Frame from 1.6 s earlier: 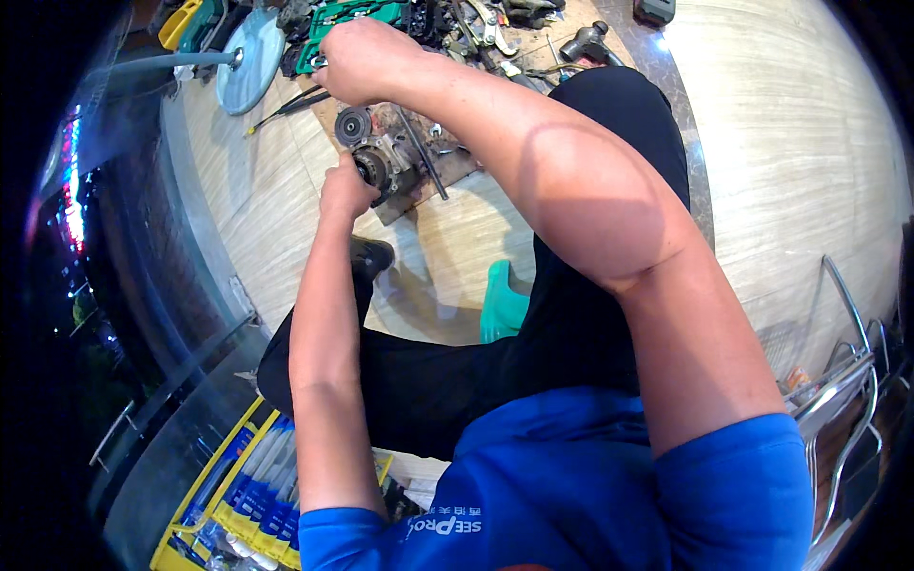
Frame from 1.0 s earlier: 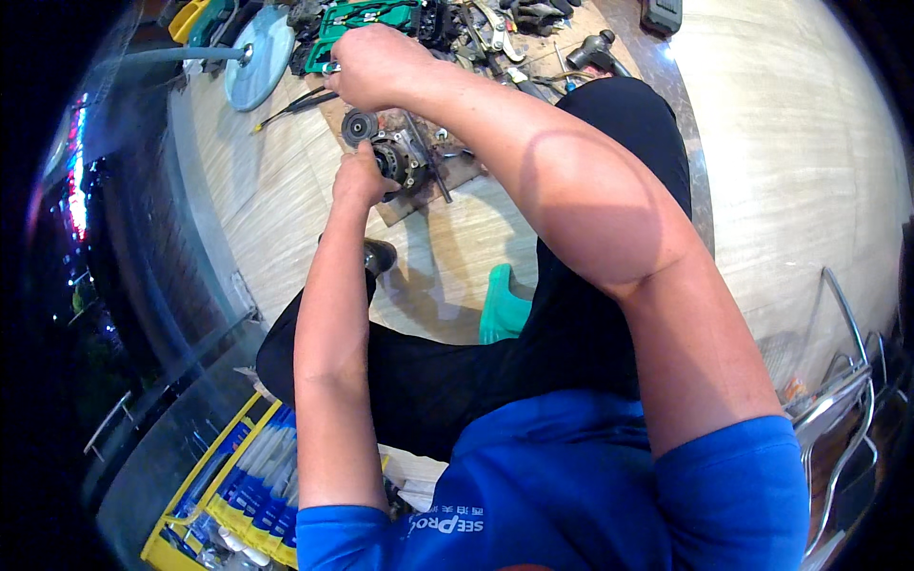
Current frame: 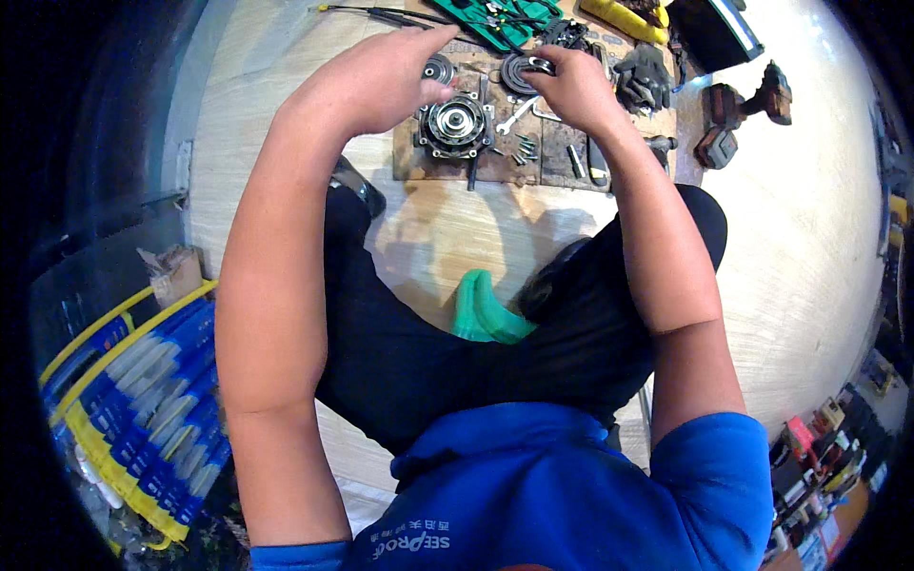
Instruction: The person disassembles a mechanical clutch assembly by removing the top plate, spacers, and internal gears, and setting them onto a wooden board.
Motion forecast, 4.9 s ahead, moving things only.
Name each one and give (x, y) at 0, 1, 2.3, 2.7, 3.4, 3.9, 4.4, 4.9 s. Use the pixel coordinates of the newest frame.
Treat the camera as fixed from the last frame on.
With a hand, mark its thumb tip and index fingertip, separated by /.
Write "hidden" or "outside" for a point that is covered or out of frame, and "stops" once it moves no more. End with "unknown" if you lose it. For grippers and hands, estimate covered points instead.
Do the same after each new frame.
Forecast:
small chrome socket: (538, 64) hidden (539, 75) (521, 53) (511, 88) hidden hidden hidden
left hand: (442, 89)/(449, 27) (426, 90)/(438, 76) (470, 80)/(472, 66) (472, 51)/(460, 55) (455, 62)/(441, 48) (454, 78)/(449, 67) (446, 88)/(434, 71) (449, 87)/(444, 77)
right hand: (523, 76)/(530, 61) (534, 166)/(537, 160) (512, 86)/(501, 81) (499, 58)/(484, 52) (509, 100)/(504, 83) (511, 140)/(512, 128) (509, 140)/(511, 131) (500, 142)/(507, 135)

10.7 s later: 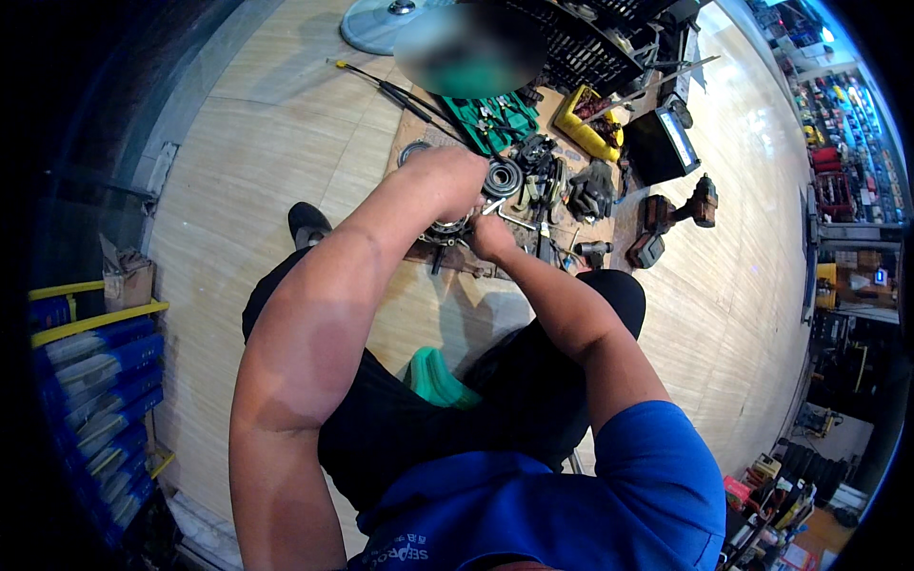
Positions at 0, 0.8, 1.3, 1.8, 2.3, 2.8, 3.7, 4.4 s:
right hand: (468, 237)/(474, 230) (470, 237)/(474, 232) (473, 234)/(473, 232) (467, 235)/(472, 231) (472, 234)/(472, 233) (468, 237)/(471, 230) (467, 237)/(472, 231) (499, 212)/(506, 208)

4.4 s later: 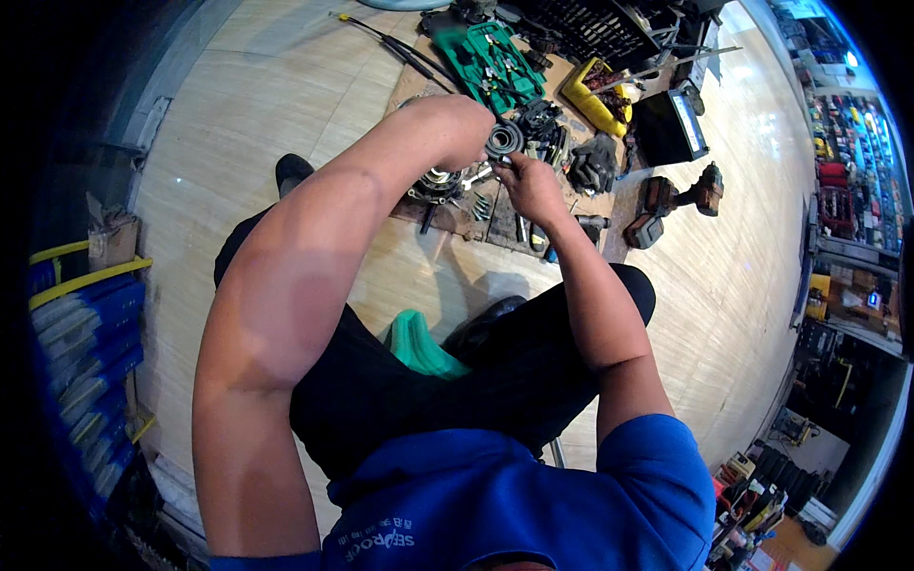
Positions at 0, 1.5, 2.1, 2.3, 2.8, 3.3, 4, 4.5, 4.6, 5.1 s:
small chrome socket: (504, 161) (478, 173) hidden hidden hidden hidden hidden hidden hidden hidden
right hand: (496, 172)/(504, 169) (487, 159)/(471, 166) (473, 198)/(462, 188) (467, 198)/(456, 185) (470, 209)/(458, 188) (465, 179)/(461, 177) (467, 192)/(455, 177) (466, 202)/(454, 184) (465, 204)/(450, 183) (477, 208)/(459, 191)

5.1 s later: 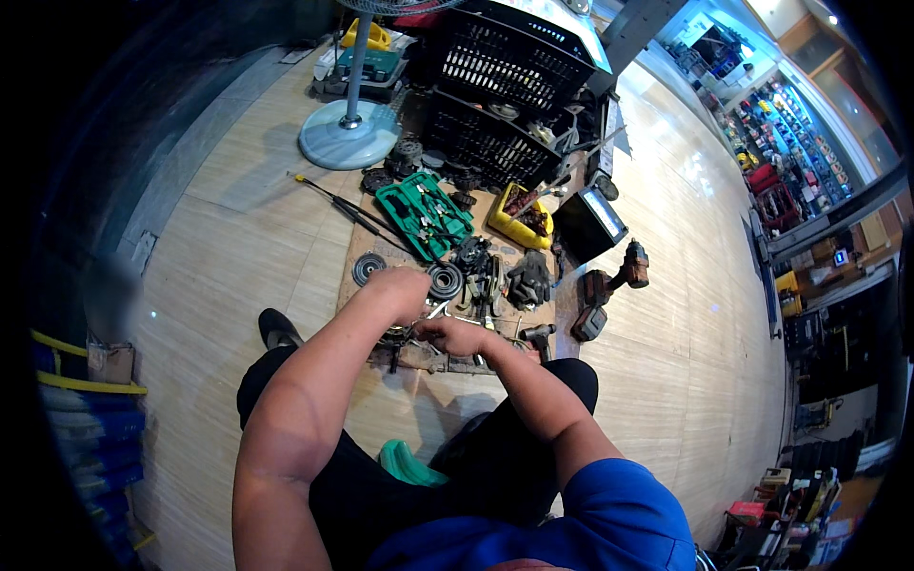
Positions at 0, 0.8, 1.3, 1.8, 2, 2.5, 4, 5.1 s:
right hand: (432, 344)/(415, 332) (441, 350)/(413, 340) (425, 347)/(416, 328) (422, 318)/(419, 317) (423, 324)/(416, 318) (429, 330)/(437, 325) (424, 321)/(431, 319) (434, 337)/(438, 328)

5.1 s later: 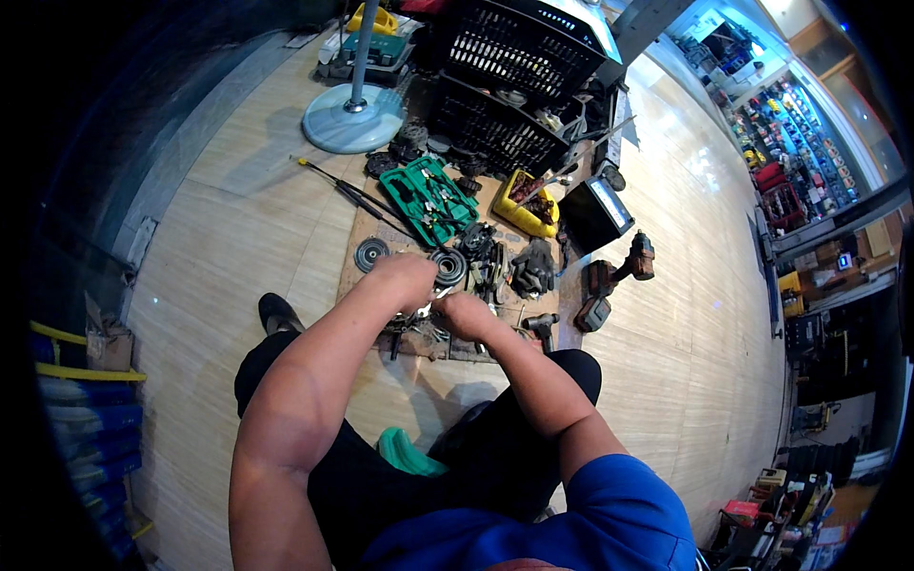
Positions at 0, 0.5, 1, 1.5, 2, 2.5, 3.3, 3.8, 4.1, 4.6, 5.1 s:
right hand: (436, 323)/(441, 315) (431, 315)/(437, 310) (445, 338)/(419, 319) (428, 332)/(432, 312) (424, 319)/(434, 310) (425, 301)/(432, 302) (433, 318)/(442, 308) (431, 327)/(424, 314) (443, 338)/(417, 319) (427, 330)/(430, 312) (429, 298)/(435, 300)

